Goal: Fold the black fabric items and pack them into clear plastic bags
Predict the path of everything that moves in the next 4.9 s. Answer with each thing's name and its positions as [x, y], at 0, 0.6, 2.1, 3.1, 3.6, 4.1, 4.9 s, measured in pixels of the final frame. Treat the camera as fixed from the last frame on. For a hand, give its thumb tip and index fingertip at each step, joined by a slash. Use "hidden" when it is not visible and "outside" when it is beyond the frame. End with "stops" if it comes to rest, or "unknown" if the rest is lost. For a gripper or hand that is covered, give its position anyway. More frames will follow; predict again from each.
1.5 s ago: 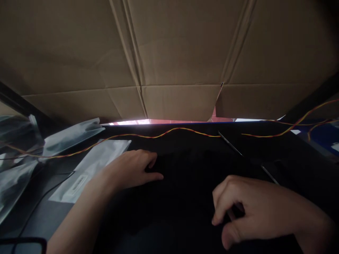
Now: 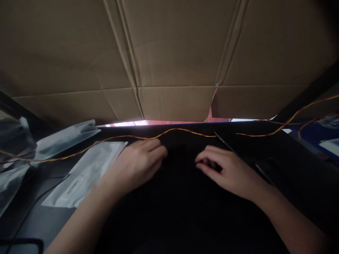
black fabric item: [177, 194] [178, 193] [179, 197] [185, 205] [184, 188] [193, 183] [186, 183]
left hand: [158, 158]/[161, 160] [171, 215]/[169, 215] [164, 155]/[167, 152] unknown
right hand: [200, 165]/[197, 166] [196, 213]/[185, 209] [199, 156]/[191, 143] [239, 234]/[228, 214] [224, 179]/[219, 182] [241, 185]/[249, 179] [240, 172]/[230, 165]

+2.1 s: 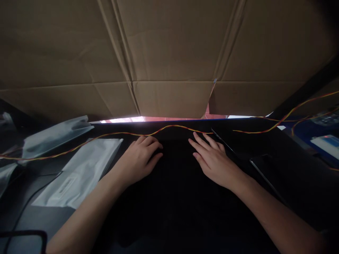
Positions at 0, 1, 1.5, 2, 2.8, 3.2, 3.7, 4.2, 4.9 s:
black fabric item: [175, 194] [181, 202] [180, 186] [189, 180] [182, 181] [186, 180] [182, 184] [181, 184] [178, 182]
right hand: [195, 153]/[188, 140] [233, 229]/[223, 210] [220, 176]/[215, 179] [236, 181]/[243, 175] [236, 170]/[226, 163] [228, 186]/[231, 168] [202, 192]/[196, 175] [213, 184]/[218, 177] [219, 189]/[211, 183]

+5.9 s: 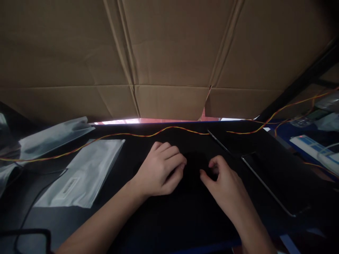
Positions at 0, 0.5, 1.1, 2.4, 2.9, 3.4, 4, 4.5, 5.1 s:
clear plastic zip bag with barcode label: [83, 173] [83, 173] [83, 173] [156, 178] [145, 182] [160, 187] [169, 181] [170, 185] [170, 179]
black fabric item: [188, 173] [176, 171] [174, 177] [185, 171] [179, 171] [174, 180] [167, 191] [168, 190] [171, 182]
left hand: [182, 165]/[186, 168] [166, 140]/[172, 145] unknown
right hand: [203, 170]/[209, 169] [169, 188]/[164, 181] [167, 199]/[165, 192] [182, 172]/[178, 172] [181, 179]/[171, 169] [174, 201]/[168, 193] [175, 208]/[166, 206] [171, 210]/[154, 195] [188, 166]/[183, 161]

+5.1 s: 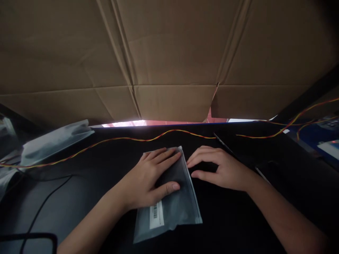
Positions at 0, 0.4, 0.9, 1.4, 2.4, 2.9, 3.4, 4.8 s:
clear plastic zip bag with barcode label: [167, 198] [165, 199] [171, 212] [159, 213] [84, 176] [54, 199] stops
black fabric item: [169, 196] [168, 197] [171, 210] [160, 211] [84, 180] [56, 197] stops
left hand: [180, 189]/[183, 155] [182, 198]/[182, 155] [177, 170]/[181, 162] [165, 154]/[164, 160] [103, 201]/[111, 173] [149, 217]/[163, 189] [178, 172]/[177, 149] [166, 161]/[164, 141]
right hand: [190, 179]/[184, 174] [182, 187]/[185, 170] [182, 163]/[181, 166] [176, 192]/[183, 192] [184, 168]/[191, 177] [183, 172]/[183, 171] [179, 175]/[177, 150] [179, 175]/[177, 152]

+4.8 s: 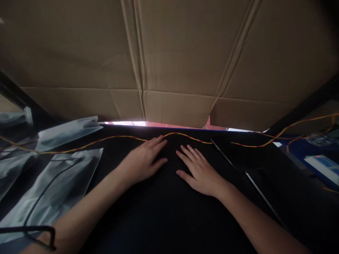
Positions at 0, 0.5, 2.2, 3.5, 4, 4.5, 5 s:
clear plastic zip bag with barcode label: [53, 190] [59, 199] [150, 209] [118, 195] [97, 189] [62, 180] [62, 180]
black fabric item: [57, 187] [61, 196] [149, 204] [161, 186] [183, 187] [178, 188] [183, 172]
left hand: [166, 158]/[165, 141] [113, 193]/[112, 180] outside/[157, 199] [112, 216]/[121, 186] unknown
right hand: [176, 172]/[176, 152] [176, 172]/[176, 152] [177, 179]/[179, 181] [179, 191]/[168, 189] [190, 185]/[195, 182] [174, 214]/[169, 180] [209, 159]/[210, 153]

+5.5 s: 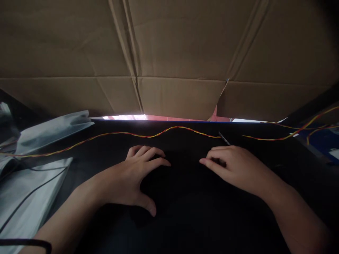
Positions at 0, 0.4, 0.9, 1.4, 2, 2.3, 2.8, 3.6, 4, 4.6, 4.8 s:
black fabric item: [172, 180] [172, 177] [173, 188] [179, 195] [176, 198] [176, 194] [176, 199] [180, 197] [179, 199] [178, 203] [178, 210]
left hand: [154, 215]/[171, 168] [158, 164]/[162, 164] [160, 185]/[172, 156] [153, 198]/[174, 179] [157, 170]/[159, 151] [142, 156]/[150, 142] [158, 169]/[158, 157] [162, 249]/[184, 175] [161, 169]/[166, 151] [144, 158]/[155, 159] [142, 183]/[153, 187]
right hand: [201, 163]/[213, 171] [206, 167]/[209, 170] [204, 213]/[210, 218] [204, 190]/[196, 180] [198, 169]/[189, 160] [206, 159]/[204, 161] [201, 177]/[199, 177] [202, 208]/[203, 201] [198, 166]/[189, 162] [212, 154]/[209, 157] [205, 182]/[213, 182]

